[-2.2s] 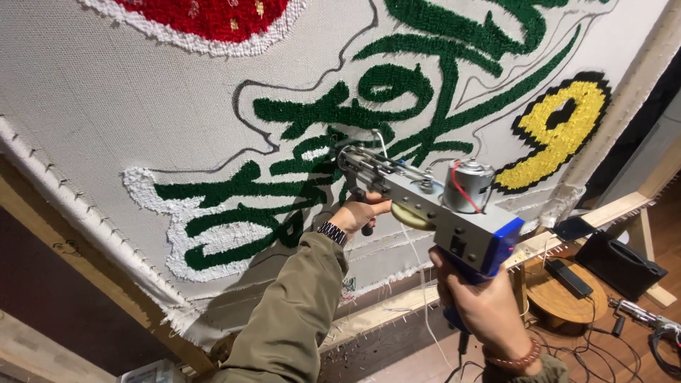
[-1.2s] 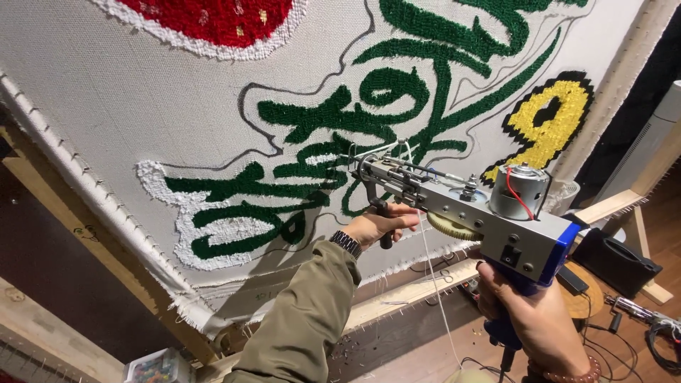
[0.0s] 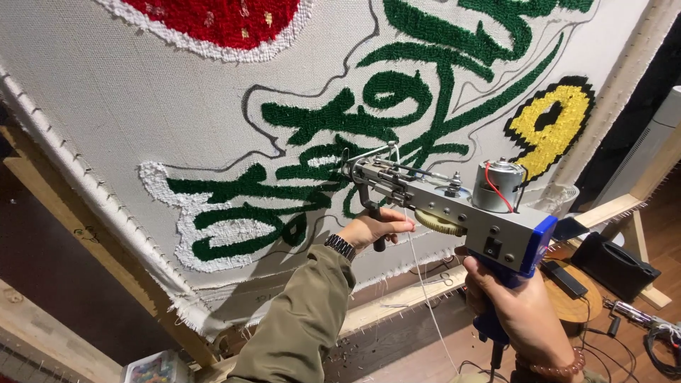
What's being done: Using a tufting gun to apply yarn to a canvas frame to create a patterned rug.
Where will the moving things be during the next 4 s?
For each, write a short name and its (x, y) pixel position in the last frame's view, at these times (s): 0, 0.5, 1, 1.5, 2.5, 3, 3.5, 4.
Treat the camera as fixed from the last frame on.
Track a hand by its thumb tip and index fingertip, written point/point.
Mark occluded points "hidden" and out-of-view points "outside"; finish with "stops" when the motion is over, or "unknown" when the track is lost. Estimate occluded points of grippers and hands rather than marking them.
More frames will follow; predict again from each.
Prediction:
silver and blue tufting gun: (458, 210) (444, 204) (426, 203) (427, 200) (491, 224) (453, 258) (396, 311) (385, 351)
white yarn strand: (420, 279) (410, 275) (413, 268) (413, 268) (438, 283) (426, 321) (382, 367) outside
left hand: (412, 227)/(415, 227) (407, 220)/(409, 224) (390, 205)/(393, 205) (390, 201)/(391, 203) (426, 223)/(430, 228) (403, 271)/(403, 271) (350, 329)/(349, 326) (335, 367)/(329, 379)
right hand: (468, 263)/(475, 272) (449, 261)/(448, 262) (424, 265)/(423, 251) (424, 264)/(425, 241) (494, 277)/(509, 291) (491, 300)/(487, 307) (436, 352)/(428, 324) outside/(420, 377)

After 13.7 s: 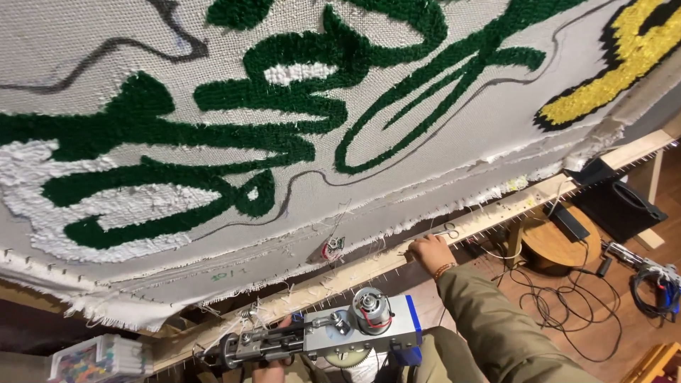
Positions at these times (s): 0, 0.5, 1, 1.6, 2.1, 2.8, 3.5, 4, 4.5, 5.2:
silver and blue tufting gun: hidden (349, 312) (421, 298) (521, 240) (474, 208) (455, 236) (470, 242) (541, 230) outside outside
white yarn strand: hidden hidden (401, 343) (460, 283) (489, 283) outside (516, 359) (438, 291) (525, 306) (564, 269)
right hand: (412, 253)/(412, 252) (400, 264)/(391, 262) (467, 352)/(468, 336) (485, 323)/(462, 274) (602, 330)/(610, 346) outside outside outside/(645, 315) outside outside

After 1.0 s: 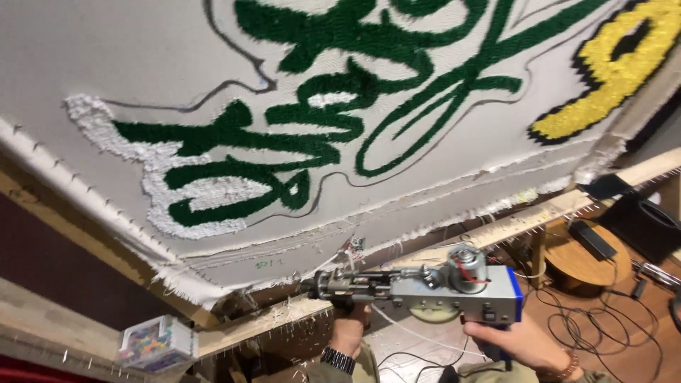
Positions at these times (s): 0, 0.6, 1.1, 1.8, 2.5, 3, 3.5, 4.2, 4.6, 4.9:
silver and blue tufting gun: (431, 289) (517, 237) (475, 211) (454, 228) (462, 227) (506, 208) (616, 171) outside outside outside
white yarn strand: (415, 333) (464, 275) (503, 291) outside (505, 326) (436, 264) (498, 267) (516, 230) (501, 227) (509, 201)
left hand: (361, 305)/(365, 311) (440, 242)/(442, 258) (425, 230)/(424, 240) (405, 248)/(400, 261) (395, 250)/(404, 252) (416, 223)/(424, 233) (487, 179)/(479, 171) (532, 140)/(530, 149) (524, 139)/(520, 142) (521, 100)/(518, 108)
right hand: (469, 329)/(471, 319) (485, 306)/(468, 270) (616, 336)/(626, 352) outside outside (611, 283)/(587, 269) (673, 252)/(674, 261) outside outside outside

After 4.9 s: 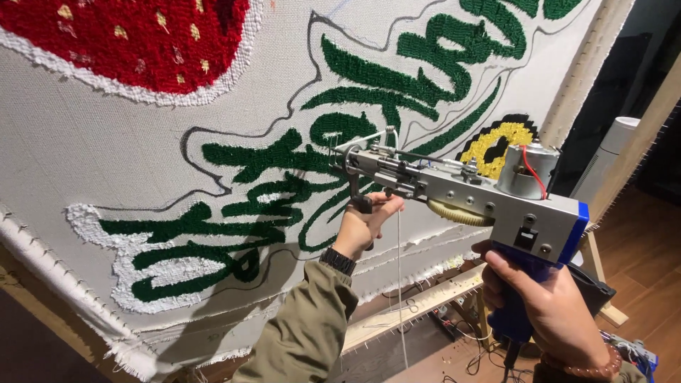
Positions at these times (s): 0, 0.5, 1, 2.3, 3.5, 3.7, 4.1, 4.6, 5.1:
silver and blue tufting gun: (477, 195) (457, 183) (457, 186) (425, 177) (423, 180) (423, 177) (437, 182) (476, 194) (453, 190)
white yarn strand: (400, 271) (390, 261) (392, 263) (383, 252) (379, 255) (379, 251) (384, 256) (387, 268) (383, 268)
left hand: (400, 201)/(401, 205) (390, 186)/(390, 194) (391, 186)/(392, 193) (376, 176)/(373, 178) (376, 178)/(372, 180) (375, 175)/(376, 171) (385, 184)/(372, 188) (404, 200)/(407, 202) (395, 203)/(396, 203)
right hand: (490, 256)/(494, 256) (468, 243)/(469, 250) (469, 244)/(469, 247) (430, 242)/(421, 229) (430, 223)/(417, 238) (430, 218)/(417, 235) (449, 227)/(431, 234) (505, 244)/(467, 241) (479, 233)/(455, 241)

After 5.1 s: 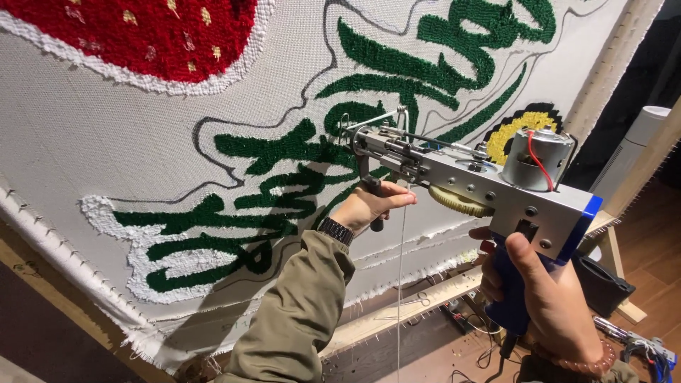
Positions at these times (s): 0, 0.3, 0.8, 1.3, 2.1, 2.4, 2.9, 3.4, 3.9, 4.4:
silver and blue tufting gun: (479, 186) (472, 180) (447, 168) (464, 171) (523, 189) (494, 179) (476, 172) (462, 167) (450, 161) (473, 166)
white yarn strand: (401, 266) (393, 265) (388, 252) (419, 253) (415, 266) (408, 270) (396, 265) (389, 257) (389, 250) (406, 251)
left hand: (414, 198)/(414, 199) (411, 194)/(413, 190) (401, 177)/(402, 175) (409, 180)/(413, 176) (432, 203)/(432, 198) (423, 202)/(422, 204) (413, 183)/(418, 186) (409, 186)/(411, 187) (404, 171)/(406, 168) (412, 175)/(417, 172)
right hand: (511, 234)/(481, 241) (501, 224)/(475, 238) (465, 212)/(452, 227) (490, 218)/(458, 226) (566, 240)/(509, 243) (539, 227)/(493, 236) (516, 217)/(481, 231) (495, 207)/(475, 225) (473, 203)/(457, 223) (507, 210)/(482, 221)

